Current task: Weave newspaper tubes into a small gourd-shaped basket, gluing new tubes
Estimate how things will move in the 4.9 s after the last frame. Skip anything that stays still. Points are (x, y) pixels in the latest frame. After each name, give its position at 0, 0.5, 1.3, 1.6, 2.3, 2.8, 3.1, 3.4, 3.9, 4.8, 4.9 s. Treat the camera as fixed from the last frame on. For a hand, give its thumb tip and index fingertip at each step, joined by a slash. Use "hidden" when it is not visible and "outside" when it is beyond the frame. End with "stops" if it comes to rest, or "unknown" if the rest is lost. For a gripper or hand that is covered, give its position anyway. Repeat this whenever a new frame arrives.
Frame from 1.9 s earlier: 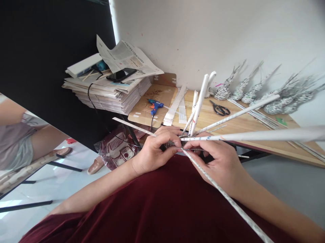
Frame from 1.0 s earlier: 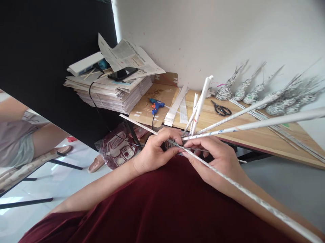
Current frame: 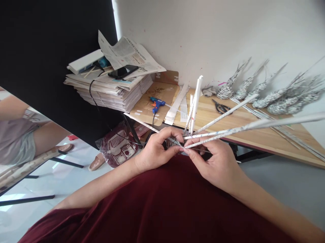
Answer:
small woven newspaper basket with protruding tubes: (176, 142) (178, 145) (178, 146) (176, 142) (175, 142) (174, 124) (179, 127) (181, 133) (182, 135) (178, 132) (178, 132)
left hand: (185, 149)/(181, 142) (184, 147)/(180, 141) (182, 143)/(175, 139) (178, 134)/(170, 131) (176, 133)/(171, 129) (177, 118)/(168, 113) (182, 120)/(174, 114) (185, 126)/(177, 122) (185, 127)/(178, 124) (183, 125)/(175, 122) (183, 126)/(176, 122)
right hand: (188, 148)/(186, 147) (190, 147)/(185, 145) (200, 142)/(199, 136) (195, 148)/(196, 152) (194, 135)/(200, 147) (206, 126)/(205, 128) (195, 126)/(197, 122) (190, 124)/(189, 121) (204, 115)/(203, 122) (191, 132)/(184, 124) (193, 131)/(185, 121)

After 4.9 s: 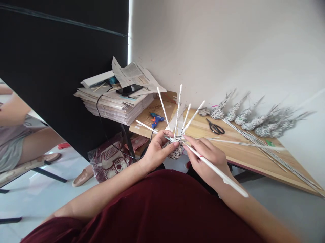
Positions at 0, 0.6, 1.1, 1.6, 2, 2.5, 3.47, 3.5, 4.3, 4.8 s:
small woven newspaper basket with protruding tubes: (175, 148) (175, 149) (176, 150) (176, 149) (177, 150) (181, 150) (186, 147) (186, 147) (203, 150) (203, 143)
left hand: (180, 143)/(173, 138) (179, 146)/(173, 138) (181, 148)/(175, 140) (183, 147)/(176, 139) (183, 146)/(176, 139) (184, 151)/(181, 140) (180, 156)/(178, 146) (178, 152)/(175, 146) (162, 132)/(160, 141) (155, 132)/(152, 136)
right hand: (188, 148)/(182, 138) (186, 144)/(182, 146) (183, 143)/(183, 146) (181, 143)/(181, 141) (183, 143)/(184, 144) (187, 142)/(188, 144) (190, 140)/(193, 141) (191, 140)/(194, 141) (212, 144)/(213, 147) (212, 137)/(216, 141)

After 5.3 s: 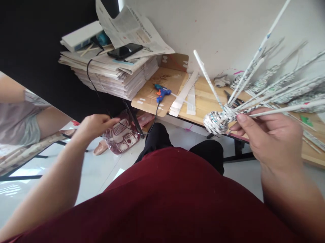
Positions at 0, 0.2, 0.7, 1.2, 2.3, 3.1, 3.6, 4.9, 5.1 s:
small woven newspaper basket with protruding tubes: (218, 122) (213, 120) (213, 124) (204, 133) (193, 152) (196, 151) (195, 151) (193, 146) (194, 152)
left hand: (120, 117)/(111, 128) (131, 131)/(128, 132) (184, 141)/(184, 137) (184, 120)/(188, 98) (197, 137)/(208, 132) (198, 137)/(201, 139) (195, 141)/(200, 139) (194, 136)/(189, 133) (198, 143)/(192, 136)
right hand: (234, 115)/(237, 118) (229, 115)/(232, 117) (228, 118)/(232, 122) (213, 127)/(214, 129) (197, 142)/(194, 145) (203, 143)/(199, 144) (202, 141)/(198, 143) (213, 149)/(205, 141) (203, 141)/(197, 134)

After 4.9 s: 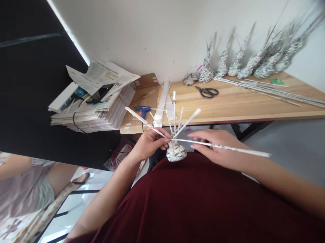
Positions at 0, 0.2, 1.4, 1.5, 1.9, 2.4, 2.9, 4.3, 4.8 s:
small woven newspaper basket with protruding tubes: (176, 150) (178, 154) (181, 157) stops
left hand: (172, 140)/(169, 139) (176, 146)/(172, 141) (180, 148)/(175, 146) (180, 147)/(175, 147) (179, 147)/(175, 145) (180, 149)/(176, 146) (178, 144)/(175, 146) (179, 145)/(176, 146) (177, 142)/(176, 141)
right hand: (193, 145)/(187, 140) (181, 142)/(177, 137) (177, 148)/(181, 148) (177, 149)/(181, 148) (178, 147)/(181, 148) (182, 148)/(180, 148) (184, 145)/(183, 144) (179, 146)/(188, 151) (181, 144)/(185, 149)

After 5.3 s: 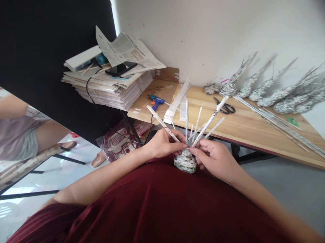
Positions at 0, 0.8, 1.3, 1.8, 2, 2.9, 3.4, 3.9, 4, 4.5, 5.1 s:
right hand: (189, 148)/(190, 154) (189, 148)/(197, 159) (188, 151)/(189, 154) (188, 152)/(190, 156) (190, 151)/(191, 155) (192, 152)/(187, 155) (202, 155)/(194, 154) (196, 146)/(194, 150) (195, 146)/(195, 153) (191, 144)/(189, 147) (192, 146)/(189, 144)

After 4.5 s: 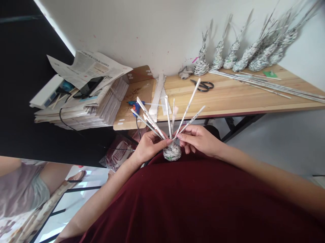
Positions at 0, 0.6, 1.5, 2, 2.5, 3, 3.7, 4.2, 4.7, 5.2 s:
left hand: (174, 141)/(169, 142) (174, 139)/(170, 141) (172, 137)/(167, 140) (173, 139)/(169, 141) (173, 139)/(169, 141) (173, 139)/(169, 142) (173, 140)/(170, 141) (168, 135)/(169, 138) (166, 136)/(167, 134) (152, 126)/(152, 123)
right hand: (175, 136)/(176, 138) (177, 137)/(175, 135) (179, 137)/(176, 137) (181, 134)/(175, 135) (181, 130)/(177, 134) (186, 130)/(182, 132) (177, 140)/(176, 140) (173, 140)/(175, 145) (171, 139)/(175, 142) (171, 139)/(176, 142)

